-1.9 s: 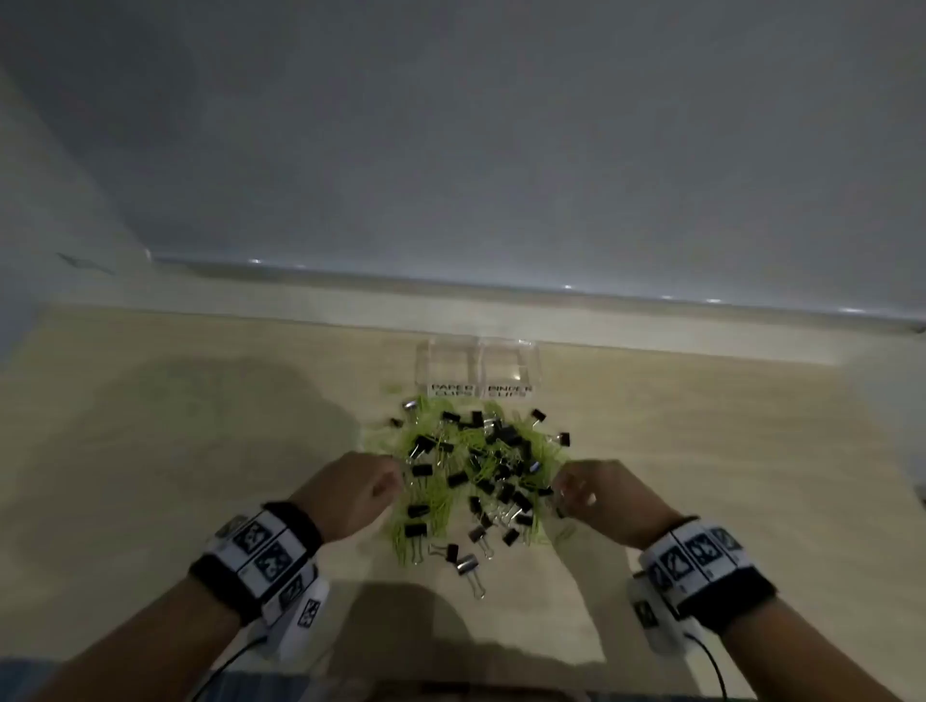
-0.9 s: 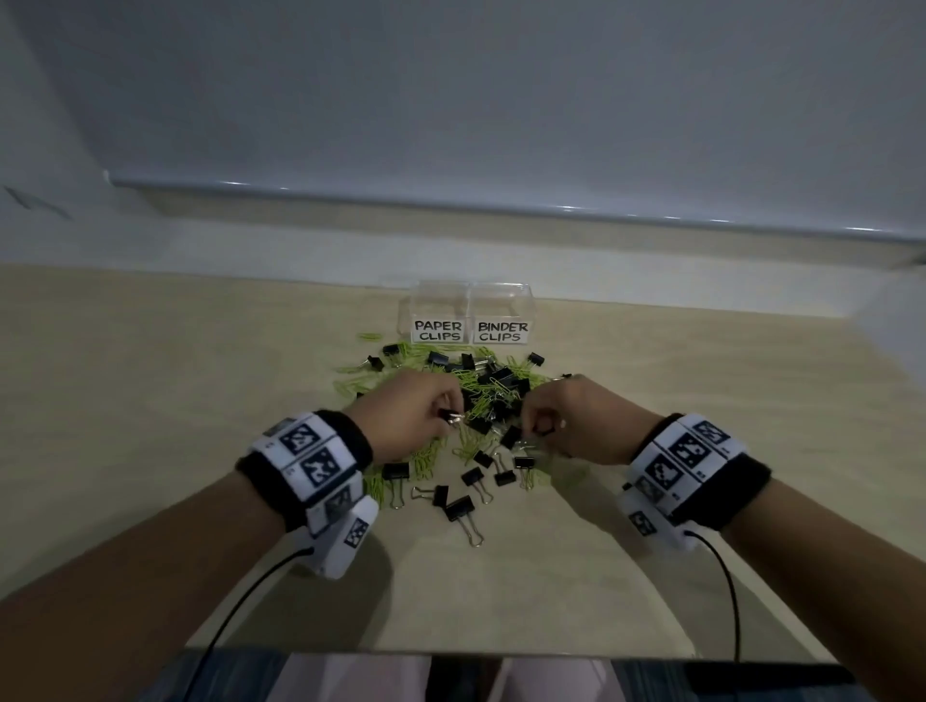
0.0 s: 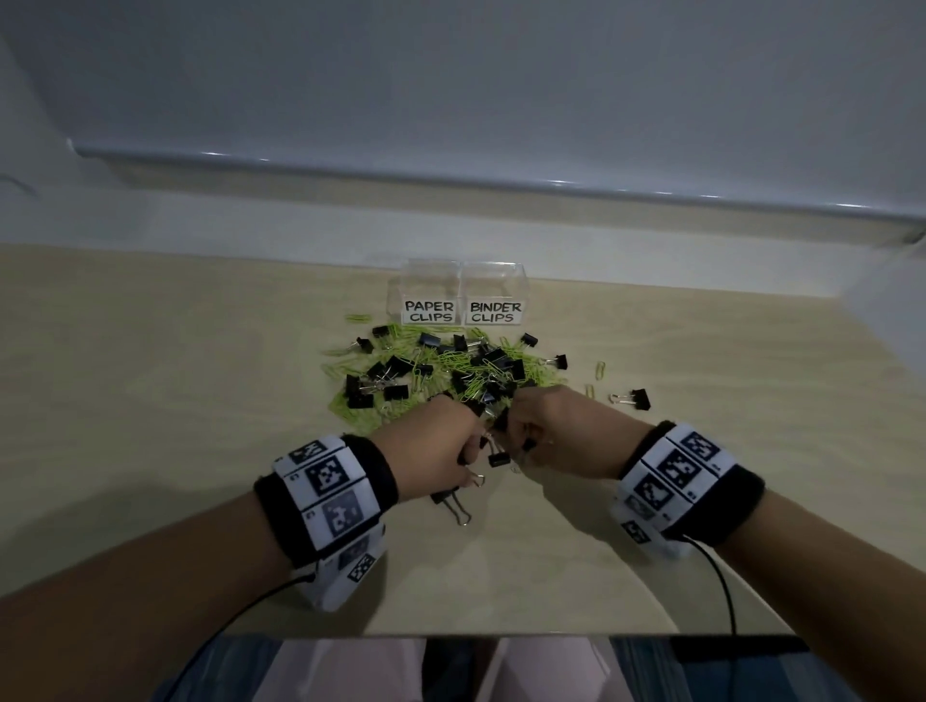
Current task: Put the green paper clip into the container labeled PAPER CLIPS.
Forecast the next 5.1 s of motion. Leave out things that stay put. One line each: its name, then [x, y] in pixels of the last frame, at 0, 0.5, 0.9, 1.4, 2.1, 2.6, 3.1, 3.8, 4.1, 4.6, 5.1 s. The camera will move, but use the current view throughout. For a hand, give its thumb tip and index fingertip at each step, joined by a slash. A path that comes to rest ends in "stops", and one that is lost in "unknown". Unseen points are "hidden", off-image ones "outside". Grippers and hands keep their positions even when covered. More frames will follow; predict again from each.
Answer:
large black binder clip: [447, 498] [447, 498] [446, 495] [381, 442] [295, 374] stops
black binder clip: [429, 475] [429, 475] [429, 475] [429, 475] [391, 409] hidden hidden hidden hidden hidden hidden
black binder clip: hidden [571, 426] [571, 426] [571, 426] [571, 426] [570, 422] [614, 430] [628, 417] hidden hidden hidden
bunch of green paper clips: hidden hidden hidden hidden hidden hidden hidden hidden [429, 378] [428, 277] hidden
left hand: [475, 468]/[470, 458] [358, 396]/[360, 389] [442, 511]/[457, 496] [363, 396]/[363, 381] [400, 424]/[413, 408] [472, 448]/[473, 433] [396, 418]/[405, 391] [413, 417]/[419, 419] [432, 380]/[431, 373] [432, 264]/[426, 260] [430, 410]/[421, 395]
right hand: [534, 460]/[521, 453] [634, 406]/[634, 403] [488, 467]/[497, 464] [612, 403]/[606, 397] [569, 398]/[568, 400] [558, 434]/[563, 425] [588, 464]/[578, 431] [516, 435]/[508, 437] [504, 412]/[503, 411] [442, 266]/[445, 263] [478, 412]/[468, 404]

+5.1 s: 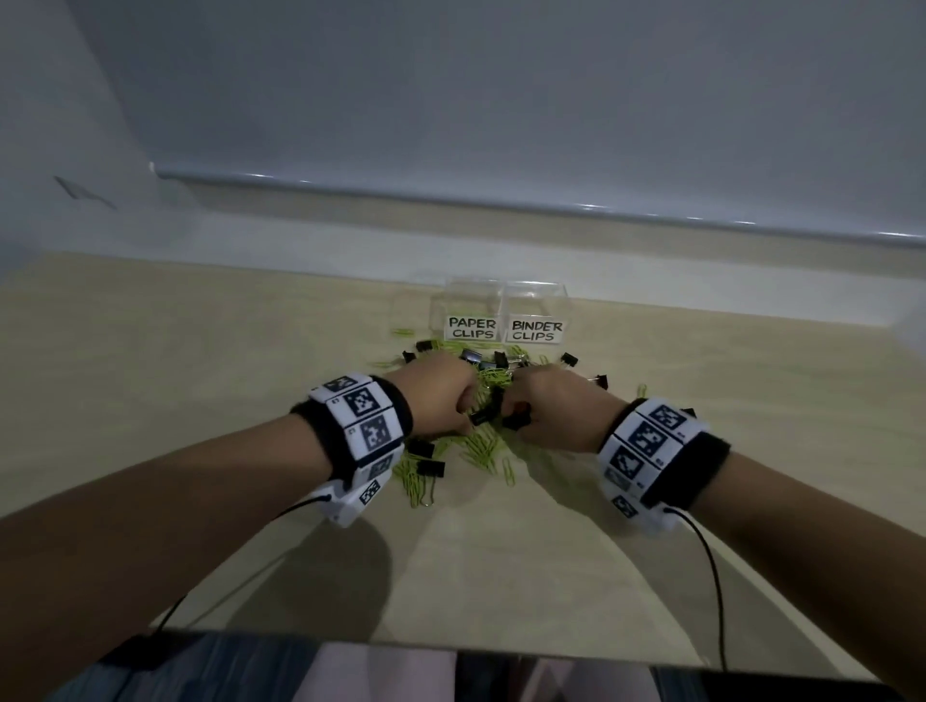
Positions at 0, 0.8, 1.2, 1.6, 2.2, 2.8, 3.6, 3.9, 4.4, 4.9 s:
large black binder clip: [430, 469] [430, 469] [430, 469] [430, 469] [430, 469] [430, 469] [445, 470] [471, 467] hidden hidden
black binder clip: [420, 449] [420, 449] [420, 449] [420, 449] [420, 449] [420, 449] [417, 445] [422, 448] [427, 436] [340, 371]
left hand: [474, 425]/[465, 410] [493, 415]/[489, 401] [422, 389]/[413, 379] [488, 472]/[475, 422] [472, 422]/[460, 424] [463, 270]/[456, 288] [411, 450]/[419, 436] [416, 458]/[420, 434] [413, 428]/[423, 434] [335, 366]/[341, 359]
right hand: [520, 429]/[511, 421] [587, 397]/[579, 395] [576, 425]/[573, 427] [515, 439]/[489, 419] [528, 408]/[527, 410] [487, 253]/[489, 257] [450, 470]/[430, 471] [469, 486]/[458, 460] [602, 401]/[596, 391] [446, 384]/[421, 384]

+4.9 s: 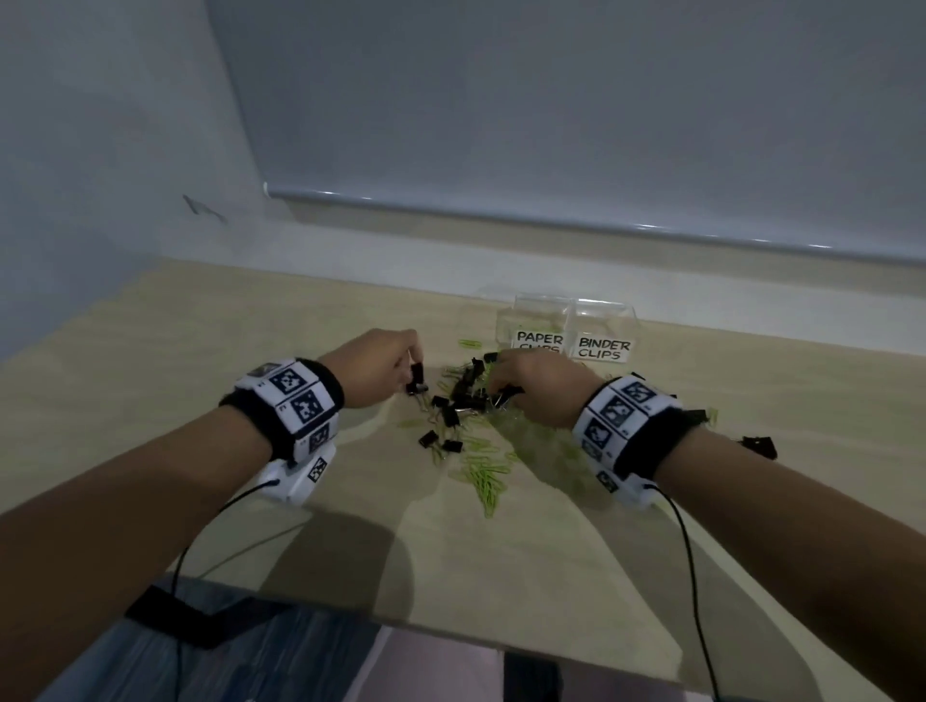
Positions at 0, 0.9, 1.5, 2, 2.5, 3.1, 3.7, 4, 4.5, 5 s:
bunch of green paper clips: hidden hidden hidden hidden hidden hidden hidden hidden [483, 465] [521, 450]
left hand: [413, 370]/[418, 364] [379, 368]/[382, 362] [446, 406]/[442, 401] [458, 412]/[460, 401] [429, 376]/[424, 360] [447, 423]/[461, 418] [424, 435]/[426, 434] [434, 425]/[416, 436] [487, 514]/[485, 436] [511, 453]/[512, 445]
right hand: [515, 394]/[491, 392] [483, 338]/[468, 328] [465, 386]/[467, 385] [479, 384]/[467, 386] [493, 406]/[491, 402] [501, 401]/[489, 401] [479, 359]/[471, 360] [472, 401]/[464, 407] [600, 504]/[599, 453] [536, 460]/[539, 448]

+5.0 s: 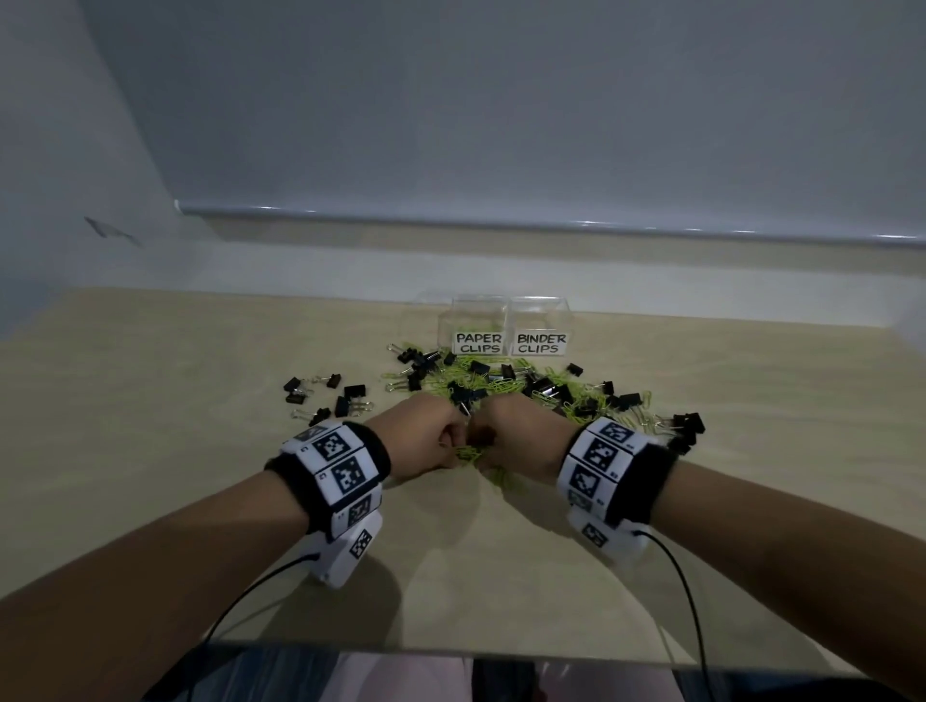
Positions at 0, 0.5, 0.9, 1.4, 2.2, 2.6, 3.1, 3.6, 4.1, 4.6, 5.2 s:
bunch of green paper clips: [466, 453] [483, 337] [482, 320] [474, 329] [474, 329] hidden hidden hidden hidden hidden hidden
left hand: [456, 457]/[457, 449] [475, 349]/[473, 343] [479, 311]/[477, 303] [425, 394]/[424, 370] [419, 393]/[420, 370] [372, 362]/[383, 341] [413, 359]/[397, 353] [412, 347]/[414, 336] [429, 391]/[423, 378] [364, 357]/[372, 348] [426, 412]/[430, 403]
right hand: [481, 461]/[484, 448] [521, 362]/[523, 358] [493, 308]/[494, 297] [451, 409]/[465, 392] [576, 374]/[578, 365] [425, 376]/[419, 374] [477, 374]/[479, 372] [469, 353]/[447, 355] [475, 385]/[467, 388] [557, 335]/[556, 340] [506, 393]/[476, 387]

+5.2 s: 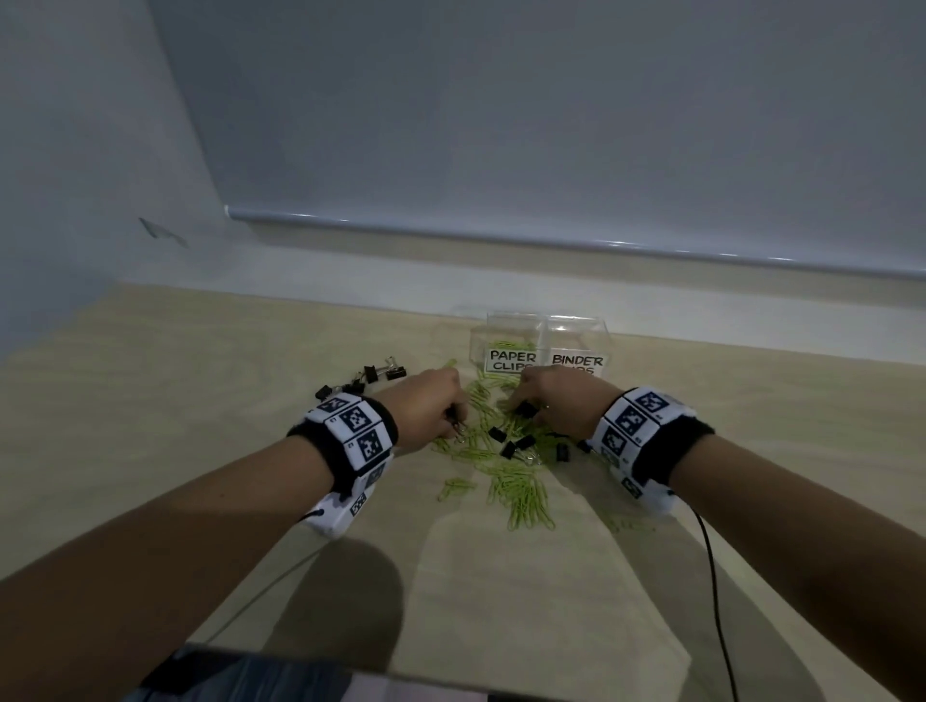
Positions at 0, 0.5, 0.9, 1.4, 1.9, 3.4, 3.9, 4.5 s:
bunch of green paper clips: hidden hidden hidden hidden hidden [473, 430] [503, 288] [514, 346]
bunch of green paper clips: hidden hidden hidden hidden hidden [510, 401] [523, 313] hidden
left hand: [457, 429]/[461, 420] [415, 378]/[422, 373] [465, 402]/[456, 402] [425, 374]/[435, 370] [432, 391]/[441, 397] [461, 429]/[462, 432] [502, 297]/[500, 300] [525, 433]/[528, 428]
right hand: [539, 414]/[508, 406] [561, 393]/[555, 391] [610, 394]/[599, 389] [524, 445]/[519, 441] [545, 395]/[525, 387] [509, 415]/[512, 401] [520, 319]/[525, 306] [559, 400]/[541, 408]

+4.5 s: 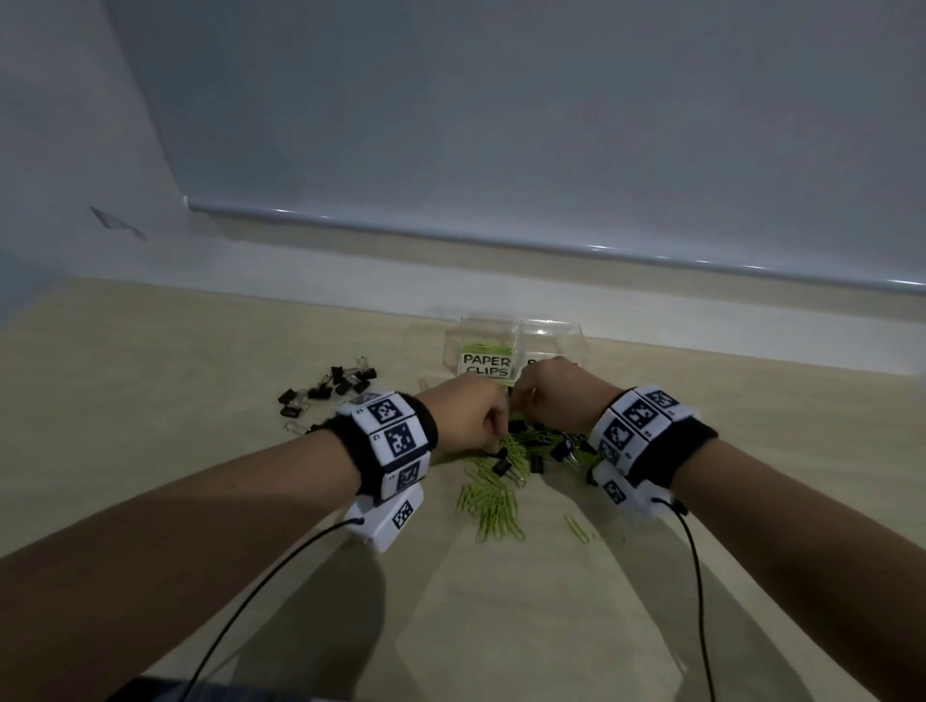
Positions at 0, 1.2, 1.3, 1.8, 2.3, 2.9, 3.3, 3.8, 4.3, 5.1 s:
bunch of green paper clips: hidden hidden hidden hidden hidden hidden hidden [459, 446] [481, 448] [492, 305]
left hand: [496, 441]/[500, 436] [517, 477]/[523, 468] [516, 476]/[520, 461] [506, 482]/[509, 479] [386, 377]/[397, 373] [470, 404]/[483, 411] [476, 426]/[497, 411] [455, 518]/[441, 434] [470, 460]/[470, 443] [487, 314]/[486, 312]
right hand: [532, 407]/[514, 414] [549, 440]/[521, 436] [551, 443]/[528, 435] [590, 415]/[583, 408] [545, 391]/[525, 386] [585, 376]/[578, 383] [547, 398]/[534, 392] [498, 454]/[482, 424] [509, 444]/[502, 439] [506, 331]/[505, 319]

